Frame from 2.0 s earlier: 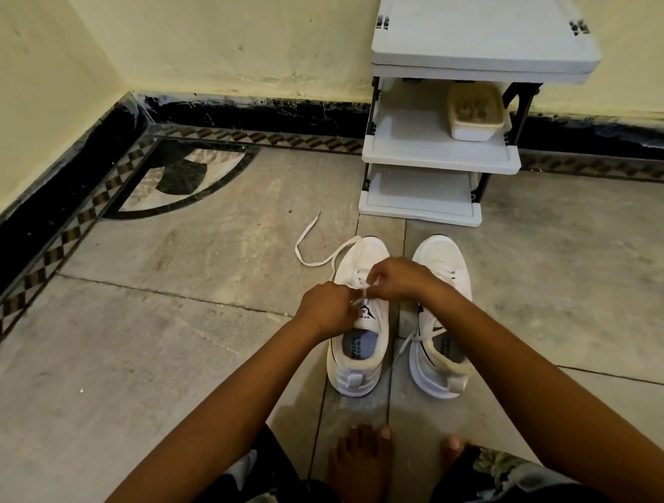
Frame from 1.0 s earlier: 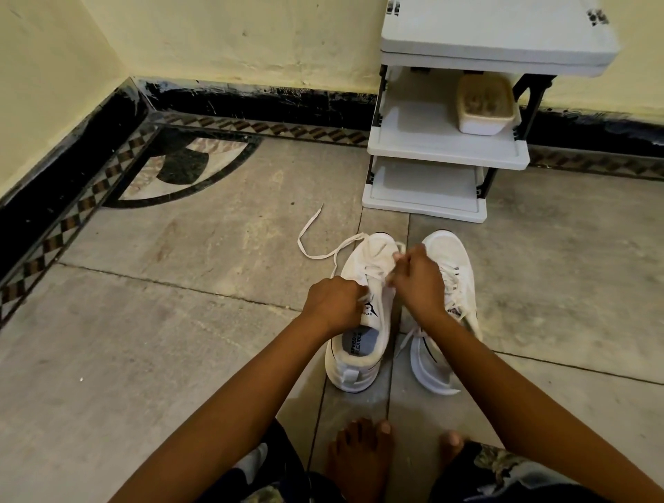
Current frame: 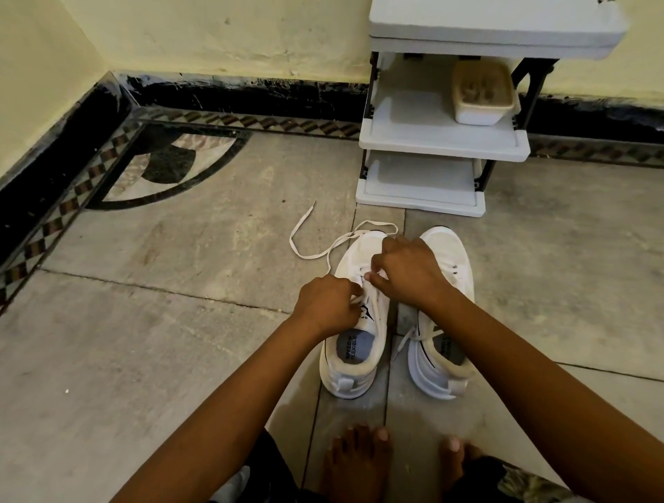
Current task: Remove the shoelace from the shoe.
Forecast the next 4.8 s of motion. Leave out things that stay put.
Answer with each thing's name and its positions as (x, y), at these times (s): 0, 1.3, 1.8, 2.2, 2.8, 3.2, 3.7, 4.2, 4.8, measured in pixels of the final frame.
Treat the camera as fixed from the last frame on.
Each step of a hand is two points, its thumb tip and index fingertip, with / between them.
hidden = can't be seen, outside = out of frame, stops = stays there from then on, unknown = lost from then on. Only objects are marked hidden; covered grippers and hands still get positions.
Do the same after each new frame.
right hand: (364, 270)/(370, 260) (364, 271)/(368, 265) (373, 276)/(379, 280) (363, 269)/(365, 271) (360, 234)/(361, 243) (363, 281)/(375, 276) (362, 258)/(365, 254) (369, 271)/(374, 261) (366, 248)/(369, 249)

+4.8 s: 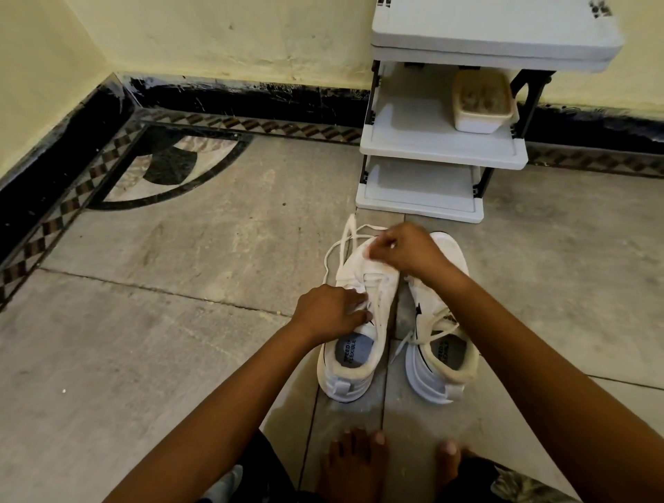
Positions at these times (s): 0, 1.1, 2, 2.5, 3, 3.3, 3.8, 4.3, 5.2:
white shoelace: (348, 239) (339, 252) (340, 249) (346, 242) (348, 242) (352, 240) (351, 247) (354, 257) (358, 266)
left hand: (370, 308)/(363, 288) (367, 306)/(363, 287) (337, 293)/(347, 271) (355, 285)/(365, 271) (353, 283)/(356, 280) (364, 266)/(367, 275) (349, 277)/(351, 275) (352, 286)/(357, 276) (356, 269)/(357, 274)
right hand: (366, 252)/(368, 253) (361, 284)/(373, 280) (371, 300)/(380, 289) (347, 322)/(384, 278) (346, 325)/(377, 279) stops

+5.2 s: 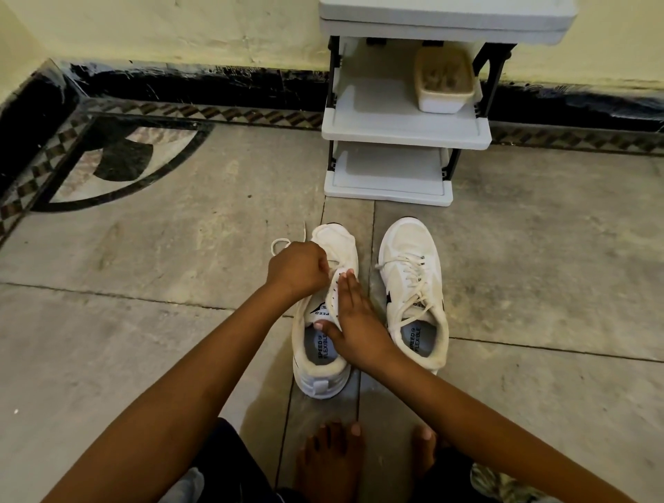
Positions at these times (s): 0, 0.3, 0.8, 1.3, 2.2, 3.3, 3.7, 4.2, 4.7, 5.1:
white shoelace: (326, 257) (327, 259) (333, 237) (339, 253) (335, 232) (335, 246) (342, 243) (339, 246) (341, 242) (342, 248)
left hand: (324, 261)/(326, 266) (321, 273)/(319, 269) (340, 244)/(335, 237) (342, 255)/(338, 257) (341, 209)/(338, 212) (317, 271)/(321, 261) (339, 258)/(338, 261) (320, 265)/(320, 263) (323, 252)/(334, 249) (325, 259)/(321, 259)

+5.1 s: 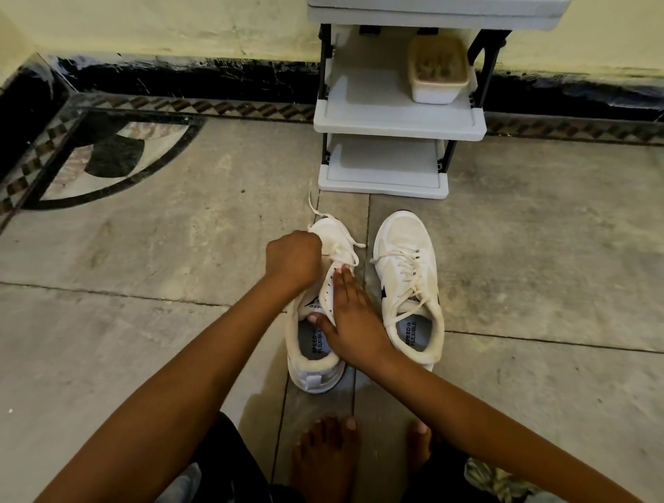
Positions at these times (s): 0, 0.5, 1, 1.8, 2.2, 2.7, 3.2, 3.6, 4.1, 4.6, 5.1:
white shoelace: (336, 243) (326, 233) (331, 234) (342, 258) (338, 253) (345, 236) (344, 244) (348, 242) (352, 248) stops
left hand: (318, 254)/(315, 255) (317, 263)/(318, 250) (334, 222)/(333, 231) (356, 215)/(356, 223) (315, 255)/(314, 250) (326, 242)/(320, 232) (309, 251)/(306, 253) (324, 238)/(326, 216) (325, 252)/(316, 255) (315, 243)/(314, 244) (324, 255)/(317, 256)

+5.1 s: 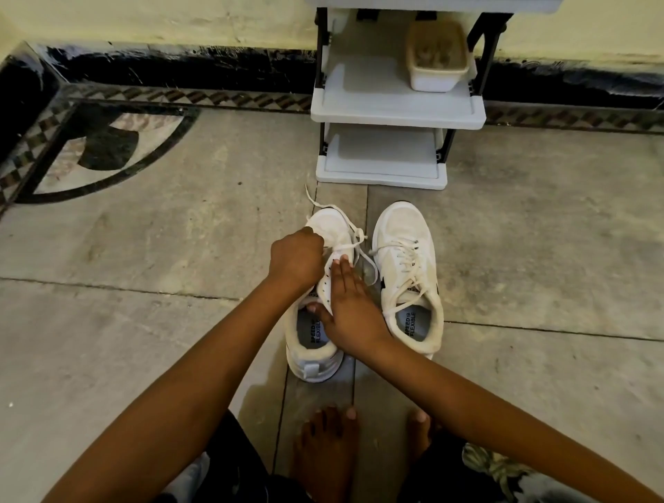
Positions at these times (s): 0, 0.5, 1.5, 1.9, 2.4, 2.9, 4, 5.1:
white shoelace: (353, 244) (350, 247) (340, 227) (339, 220) (336, 215) (340, 219) (330, 246) (343, 247)
left hand: (323, 246)/(316, 248) (329, 267)/(328, 270) (304, 279)/(297, 281) (306, 279)/(303, 280) (307, 280)/(302, 282) (306, 278)/(303, 275) (309, 277)/(304, 277) (308, 278)/(304, 280)
right hand: (310, 300)/(335, 254) (308, 298)/(332, 255) (334, 215)/(337, 220) (329, 192)/(334, 205) (347, 244)/(348, 240) (351, 241)/(357, 242) (344, 242)/(348, 238) (348, 248)/(353, 249)

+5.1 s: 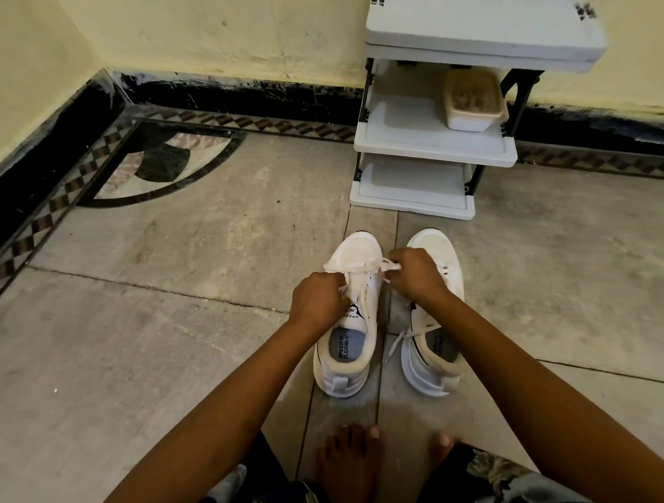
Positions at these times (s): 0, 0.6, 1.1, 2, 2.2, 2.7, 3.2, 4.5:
white shoelace: (376, 267) (382, 266) (392, 222) (391, 249) (381, 261) (398, 235) (483, 248) (541, 298)
left hand: (342, 294)/(337, 296) (343, 291)/(337, 291) (343, 291)/(339, 288) (343, 291)/(337, 291) (344, 290)/(338, 291) (347, 291)/(341, 287) (416, 258)/(421, 251) (469, 274)/(478, 270)
right hand: (381, 268)/(384, 269) (386, 274)/(386, 273) (381, 223)/(376, 227) (380, 249)/(379, 247) (365, 267)/(375, 268) (391, 216)/(388, 223) (474, 232)/(470, 241) (536, 287)/(534, 280)

